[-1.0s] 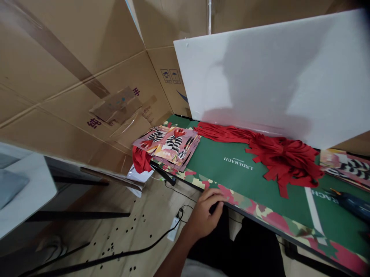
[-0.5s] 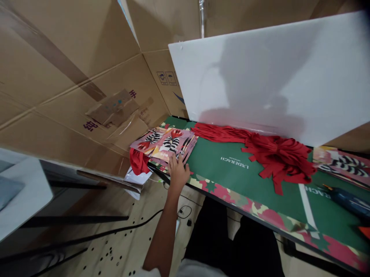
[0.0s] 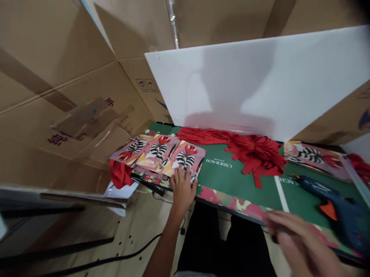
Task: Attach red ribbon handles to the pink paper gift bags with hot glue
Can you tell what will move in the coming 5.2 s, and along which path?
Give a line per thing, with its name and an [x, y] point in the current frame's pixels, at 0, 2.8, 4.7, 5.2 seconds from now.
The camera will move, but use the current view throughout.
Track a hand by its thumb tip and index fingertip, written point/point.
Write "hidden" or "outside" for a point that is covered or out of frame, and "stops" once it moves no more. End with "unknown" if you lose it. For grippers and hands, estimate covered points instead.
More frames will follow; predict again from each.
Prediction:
pink paper gift bag: [185, 160] hidden [219, 172] [220, 173]
long translucent glue stick: [357, 182] [357, 182] outside outside

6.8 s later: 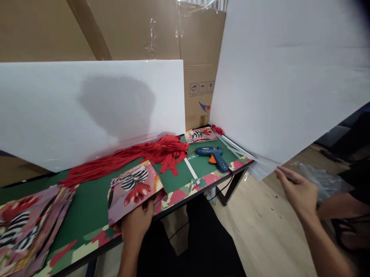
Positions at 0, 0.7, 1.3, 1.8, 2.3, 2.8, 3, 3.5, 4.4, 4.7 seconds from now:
long translucent glue stick: [260, 158] [281, 170] [277, 164] [276, 161] [276, 159] [274, 164] [273, 166] [271, 171] hidden hidden
right hand: [277, 169]/[279, 168] [243, 152]/[242, 154] [238, 152]/[239, 152] [232, 147]/[235, 147] [231, 149]/[235, 148] [240, 150]/[241, 150] [237, 151]/[245, 154] [239, 151]/[241, 152] [242, 153]/[243, 155] [237, 148]/[240, 148]

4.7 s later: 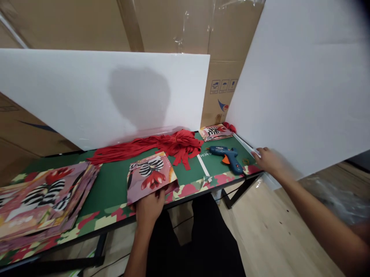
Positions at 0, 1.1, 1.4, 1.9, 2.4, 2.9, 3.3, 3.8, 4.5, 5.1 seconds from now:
pink paper gift bag: [151, 178] [141, 184] stops
blue hot glue gun: [228, 156] [232, 170] [214, 193] [179, 168] [172, 155] [145, 159] [131, 181] [149, 220] [208, 192] [224, 163]
long translucent glue stick: hidden hidden hidden [295, 180] [306, 171] [255, 166] [253, 180] [291, 226] [311, 206] [291, 182]
left hand: [160, 188]/[158, 191] [219, 229]/[217, 215] [224, 229]/[222, 203] [193, 179]/[191, 173] [187, 176]/[191, 170] [151, 188]/[162, 179] [130, 223]/[145, 210] [154, 271]/[169, 245] [215, 228]/[220, 213] [207, 220]/[210, 211]
right hand: [254, 151]/[257, 151] [230, 180]/[237, 183] [217, 212]/[220, 204] outside/[361, 214] outside/[357, 187] [300, 170]/[293, 170] [299, 189]/[290, 187] [341, 250]/[318, 238] [212, 224]/[213, 201] [224, 173]/[224, 171]

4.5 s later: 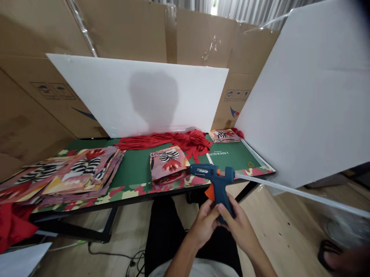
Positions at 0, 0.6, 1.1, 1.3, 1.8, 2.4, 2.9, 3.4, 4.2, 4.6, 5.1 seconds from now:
pink paper gift bag: [169, 165] [169, 165] [169, 165] [169, 165] [166, 165] [167, 164] [167, 166] [167, 166] [164, 164] [144, 169] [125, 178]
blue hot glue gun: [216, 181] [231, 162] [226, 158] [223, 158] stops
long translucent glue stick: [301, 195] [290, 182] [263, 177] [260, 182] [264, 176] stops
left hand: [221, 206]/[225, 200] [213, 204]/[214, 201] [194, 214]/[196, 212] [174, 204]/[177, 200] [159, 175]/[165, 168] [161, 176]/[165, 168] [162, 176]/[166, 168] [162, 176]/[165, 168] [165, 193]/[172, 184] [141, 209]/[152, 195] [123, 225]/[134, 213]
right hand: [218, 205]/[219, 191] [231, 170]/[230, 170] [225, 162]/[225, 168] [219, 166]/[220, 166] [174, 181]/[167, 174] [173, 185]/[169, 180] [175, 198]/[170, 184] [177, 204]/[171, 188] [178, 196]/[171, 190] [181, 151]/[179, 152] [143, 151]/[142, 150]

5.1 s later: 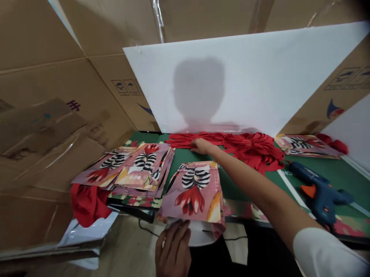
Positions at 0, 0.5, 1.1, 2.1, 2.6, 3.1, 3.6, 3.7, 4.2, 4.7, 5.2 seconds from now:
pink paper gift bag: [193, 196] [173, 203] [187, 208] outside outside outside outside outside outside outside outside
red ribbon strip: hidden [221, 169] [249, 185] outside outside outside outside outside outside outside outside
left hand: [180, 242]/[191, 232] [168, 245]/[158, 248] [192, 242]/[178, 230] outside outside outside outside outside unknown
right hand: [192, 150]/[191, 148] [238, 179]/[237, 180] [219, 188]/[219, 187] outside outside outside outside outside outside outside outside

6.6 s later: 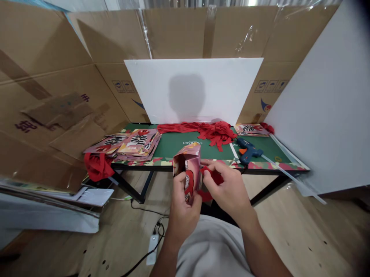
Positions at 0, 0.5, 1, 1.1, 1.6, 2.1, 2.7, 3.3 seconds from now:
pink paper gift bag: [188, 169] [187, 168] [190, 167] [190, 167] [187, 165] [186, 160] [181, 141] [178, 137]
red ribbon strip: [208, 194] [208, 196] [212, 199] [212, 199] [210, 196] [209, 183] [192, 171] [190, 165]
left hand: [198, 190]/[189, 175] [198, 191]/[193, 175] [195, 193]/[196, 175] [192, 192]/[196, 175] [190, 192]/[201, 175] [193, 179]/[206, 167] [182, 156]/[193, 150] [179, 155]/[184, 150]
right hand: [206, 172]/[207, 179] [204, 173]/[204, 181] [203, 172]/[207, 177] [200, 173]/[208, 173] [206, 172]/[208, 172] [207, 165]/[215, 168] [198, 151]/[199, 148] [193, 152]/[189, 148]

